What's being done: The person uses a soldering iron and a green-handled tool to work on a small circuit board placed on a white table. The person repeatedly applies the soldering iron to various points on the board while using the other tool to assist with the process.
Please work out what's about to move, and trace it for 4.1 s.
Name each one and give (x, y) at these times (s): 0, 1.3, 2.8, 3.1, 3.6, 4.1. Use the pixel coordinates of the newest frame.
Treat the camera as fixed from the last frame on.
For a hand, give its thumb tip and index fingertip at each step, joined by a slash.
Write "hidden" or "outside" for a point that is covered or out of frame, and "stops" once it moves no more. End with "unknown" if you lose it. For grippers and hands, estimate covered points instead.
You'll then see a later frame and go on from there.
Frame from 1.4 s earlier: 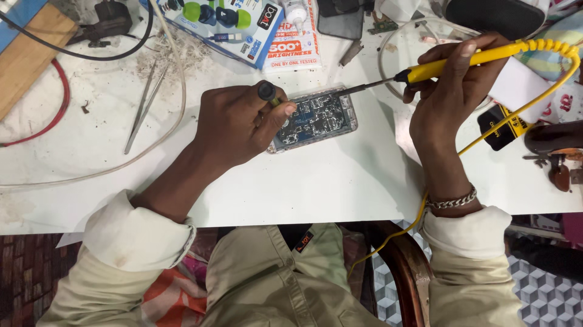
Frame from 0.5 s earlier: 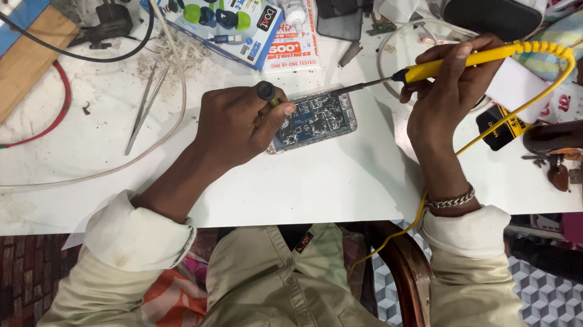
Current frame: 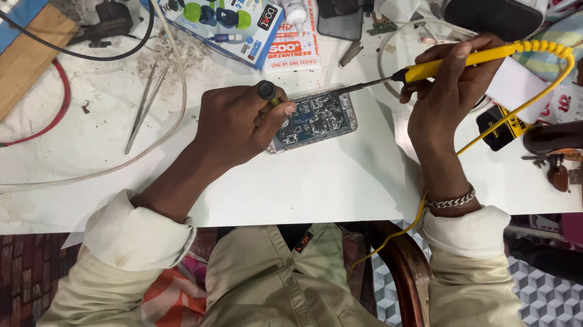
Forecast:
yellow soldering iron: (434, 68) (430, 72) (428, 85) (429, 87) (431, 83) (430, 81)
right hand: (466, 49)/(460, 51) (453, 51)/(459, 57) (450, 65)/(463, 65) (450, 66)/(464, 68) (461, 61)/(467, 63) (456, 64)/(466, 64)

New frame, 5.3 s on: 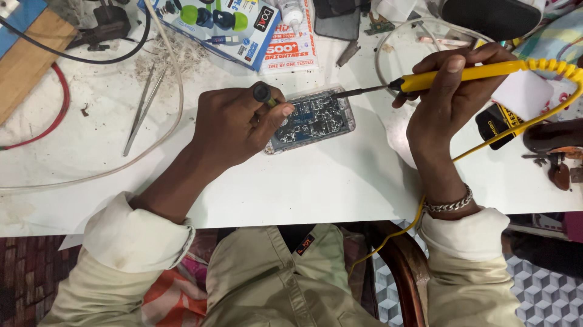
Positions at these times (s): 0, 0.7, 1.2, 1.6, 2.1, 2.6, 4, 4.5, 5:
left hand: (292, 108)/(280, 105) (280, 97)/(270, 100) (284, 98)/(274, 103) (282, 100)/(275, 104) stops

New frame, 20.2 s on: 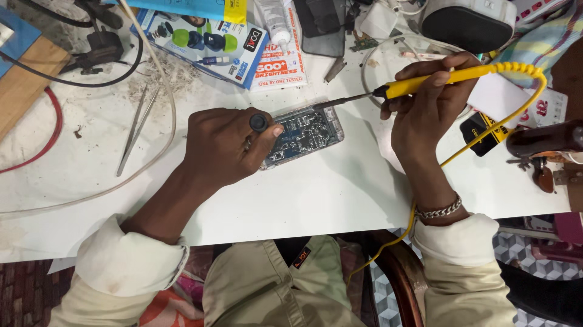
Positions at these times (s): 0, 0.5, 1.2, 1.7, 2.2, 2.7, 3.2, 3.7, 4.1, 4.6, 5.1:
green-handled tool with black cap: (261, 124) (261, 123) (263, 125) (263, 125) (262, 124) (261, 124) (262, 124) (262, 123) (262, 123) (257, 122) (241, 104)
left hand: (275, 125)/(264, 131) (277, 124)/(264, 130) (277, 126)/(266, 130) (278, 125)/(267, 132) (276, 124)/(265, 130) (276, 124)/(267, 129) (277, 124)/(266, 130) (278, 124)/(265, 130) (278, 124)/(265, 130) (276, 123)/(268, 126) (250, 99)/(252, 96)
right hand: (446, 74)/(440, 68) (434, 77)/(433, 71) (431, 81)/(432, 70) (436, 82)/(435, 73) (435, 82)/(434, 73) (434, 82)/(434, 73) (432, 82)/(431, 73) (435, 82)/(434, 73) (432, 81)/(431, 73) (435, 80)/(432, 71) (468, 67)/(440, 64)

